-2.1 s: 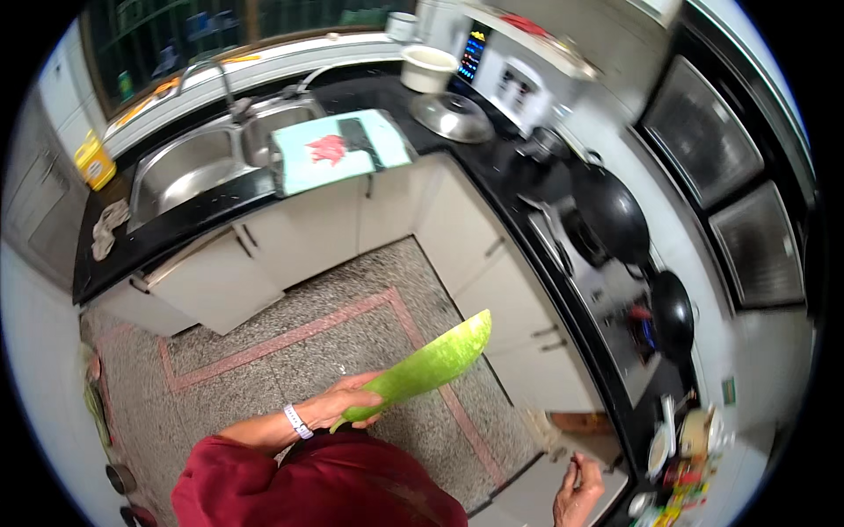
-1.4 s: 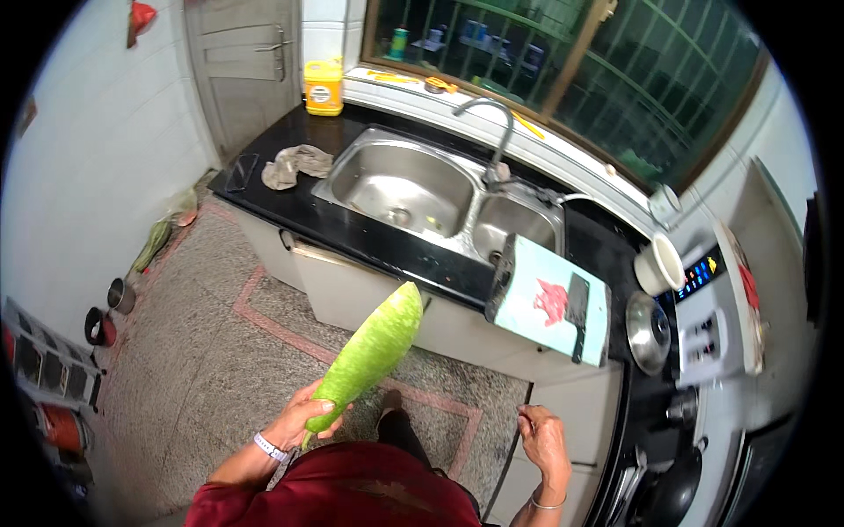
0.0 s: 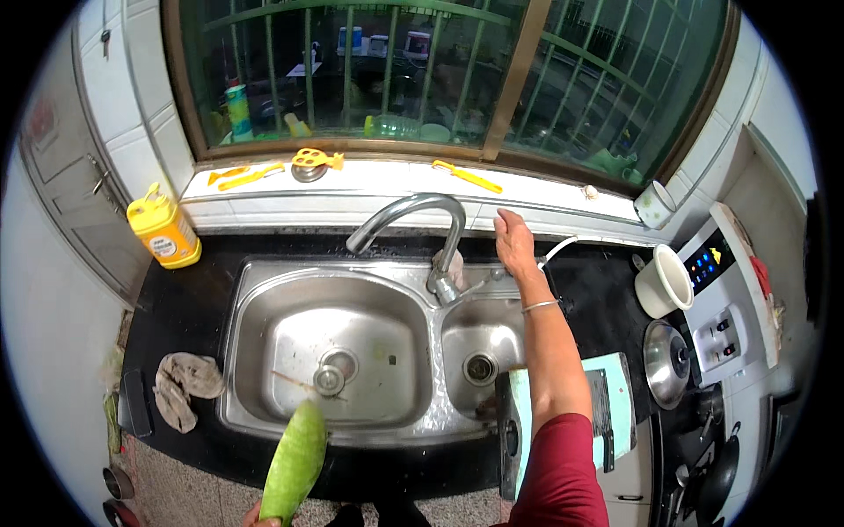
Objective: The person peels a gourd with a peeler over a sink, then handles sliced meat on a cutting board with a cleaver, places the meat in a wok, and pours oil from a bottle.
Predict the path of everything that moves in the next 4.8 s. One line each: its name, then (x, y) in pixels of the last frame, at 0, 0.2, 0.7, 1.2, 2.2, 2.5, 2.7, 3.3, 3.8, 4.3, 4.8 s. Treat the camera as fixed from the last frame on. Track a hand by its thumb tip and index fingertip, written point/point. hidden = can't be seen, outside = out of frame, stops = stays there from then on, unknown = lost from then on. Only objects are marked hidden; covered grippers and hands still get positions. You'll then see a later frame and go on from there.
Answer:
halved green gourd: (295, 464) (302, 462) (308, 473) (308, 456) (303, 440) (300, 440) (299, 439) (293, 438) (299, 438) (286, 433) (278, 432)
yellow-orange peeler: (470, 177) (470, 177) (473, 178) (409, 383) (295, 462) (302, 440) (286, 470) (293, 436) (341, 383) (274, 456) (278, 444)
left hand: (275, 516)/(280, 512) outside/(274, 502) outside/(285, 505) (295, 507)/(296, 484) (302, 490)/(296, 459) (297, 487)/(294, 460) (294, 488)/(291, 462) (289, 485)/(284, 459) (286, 499)/(283, 470) (268, 482)/(274, 460) (262, 482)/(269, 462)
right hand: (498, 218)/(500, 212) (488, 197)/(495, 185) (489, 195)/(495, 189) (435, 405)/(432, 397) (330, 475)/(343, 476) (332, 458)/(352, 457) (319, 485)/(338, 485) (322, 448)/(337, 443) (361, 396)/(378, 399) (299, 477)/(315, 474) (321, 463)/(317, 452)

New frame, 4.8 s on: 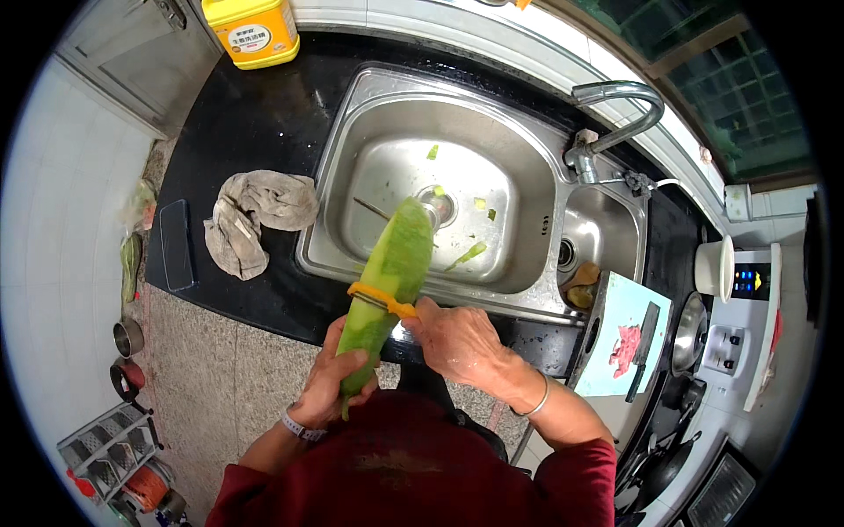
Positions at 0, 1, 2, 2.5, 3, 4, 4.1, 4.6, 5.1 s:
halved green gourd: (389, 283) (385, 289) (381, 293) (363, 274) (364, 273) (376, 279) (382, 279) (399, 284) (387, 291)
yellow-orange peeler: (384, 299) (389, 280) (394, 248) (362, 293) (447, 211) (475, 207) (474, 207) (521, 247) (491, 241)
left hand: (363, 353)/(362, 321) (354, 366)/(354, 328) (351, 370)/(350, 327) (331, 346)/(348, 328) (325, 343)/(354, 349) (326, 343)/(358, 335) (332, 342)/(365, 336) (353, 345)/(384, 342) (336, 340)/(375, 349)
right hand: (428, 325)/(421, 310) (435, 304)/(424, 295) (424, 275)/(434, 274) (410, 322)/(399, 313) (460, 236)/(468, 240) (480, 236)/(488, 250) (473, 244)/(484, 258) (524, 263)/(529, 272) (492, 248)/(504, 258)

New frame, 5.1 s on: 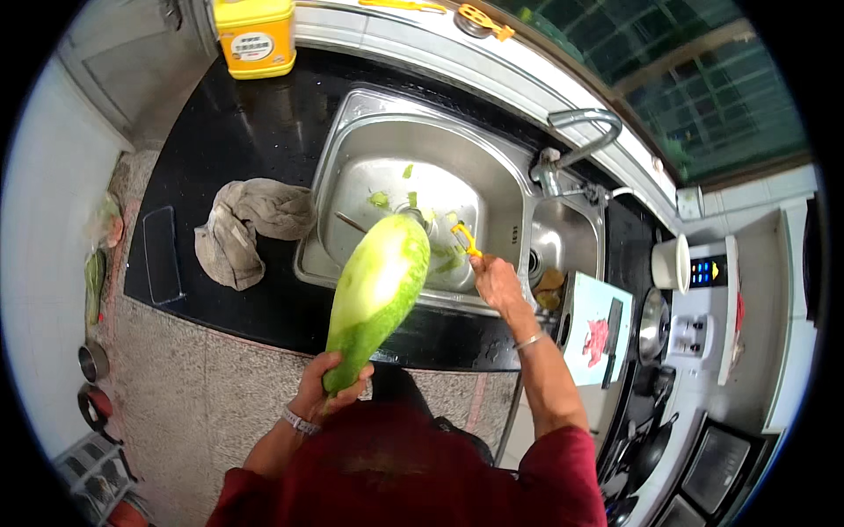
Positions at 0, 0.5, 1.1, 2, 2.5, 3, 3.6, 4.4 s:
halved green gourd: (378, 290) (375, 303) (372, 297) (376, 298) (375, 305) (375, 294) (368, 306) (385, 315)
yellow-orange peeler: (467, 240) (414, 276) (436, 238) (375, 312) (380, 331) (392, 321) (383, 318) (389, 345)
left hand: (334, 341)/(368, 348) (351, 343)/(371, 351) (359, 350)/(363, 339) (362, 351)/(368, 339) (357, 354)/(367, 347) (349, 340)/(367, 344) (335, 342)/(362, 350) (335, 360)/(380, 369)
right hand: (469, 245)/(479, 255) (425, 298)/(442, 297) (456, 262)/(461, 266) (396, 332)/(413, 327) (394, 349)/(416, 343) (404, 340)/(427, 335) (396, 334)/(415, 334) (403, 361)/(429, 358)

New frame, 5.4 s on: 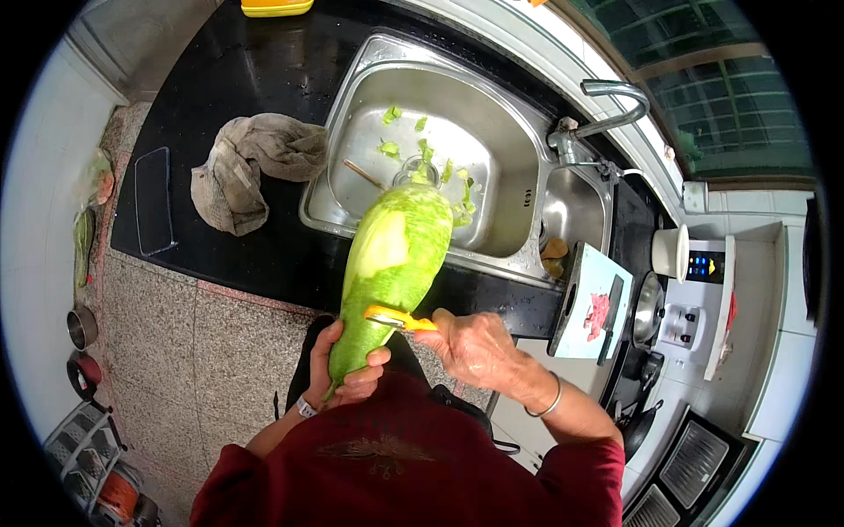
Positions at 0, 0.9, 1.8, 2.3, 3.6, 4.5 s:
halved green gourd: (393, 270) (403, 276) (390, 268) (395, 269) (391, 275) (402, 287)
yellow-orange peeler: (401, 319) (495, 210) (394, 307) (426, 300) (463, 210) (433, 264)
left hand: (332, 319)/(385, 327) (341, 318)/(393, 330) (330, 318)/(380, 326) (335, 321)/(386, 327) (328, 329)/(380, 350) (372, 347)/(391, 344)
right hand: (419, 334)/(449, 331) (489, 226)/(508, 247) (411, 322)/(437, 315) (445, 308)/(465, 303) (472, 241)/(487, 256) (451, 275)/(466, 285)

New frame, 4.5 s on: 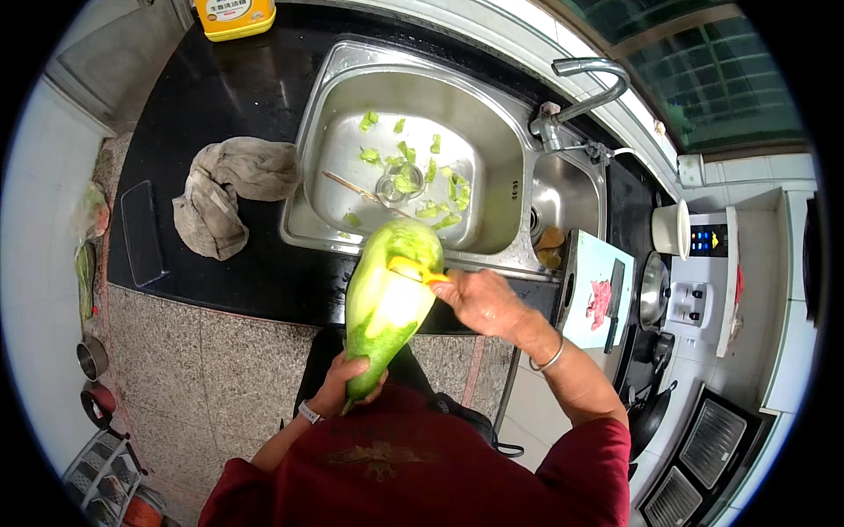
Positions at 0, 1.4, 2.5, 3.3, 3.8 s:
halved green gourd: (390, 296) (394, 297) (376, 281) (373, 279) (374, 275)
yellow-orange peeler: (418, 270) (458, 208) (403, 249) (410, 219) (409, 199)
left hand: (363, 359)/(385, 353) (374, 361)/(384, 344) (367, 348)/(388, 341) (371, 351)/(392, 341) (377, 346)/(404, 339)
right hand: (436, 280)/(455, 289) (474, 222)/(490, 227) (418, 251)/(435, 250) (425, 232)/(435, 240) (421, 220)/(426, 229)

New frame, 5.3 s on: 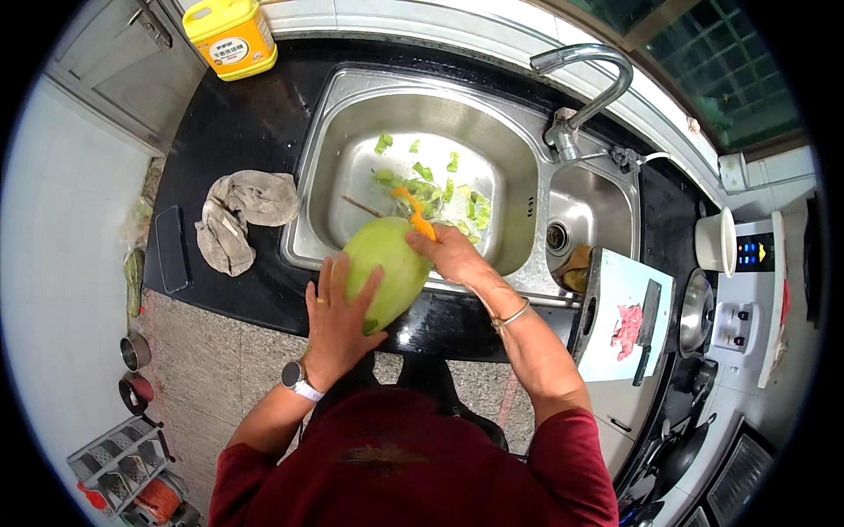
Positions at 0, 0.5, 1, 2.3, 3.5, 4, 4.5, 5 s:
halved green gourd: (382, 274) (347, 273) (336, 260) (345, 267) (357, 291) (373, 306) (374, 306) (387, 304)
yellow-orange peeler: (415, 213) (365, 198) (363, 257) (358, 283) (430, 234) (451, 242) (451, 245) (463, 260)
left hand: (375, 335)/(378, 269) (343, 339)/(335, 274) (332, 312)/(312, 257) (330, 315)/(304, 263) (336, 335)/(327, 286) (339, 338)/(352, 298) (361, 346)/(386, 318) (378, 362)/(360, 296)
right hand: (409, 236)/(414, 246) (359, 224)/(384, 232) (380, 267)/(407, 266) (372, 297)/(405, 287) (432, 245)/(459, 258) (456, 250)/(477, 266) (456, 259)/(476, 273) (462, 273)/(479, 289)

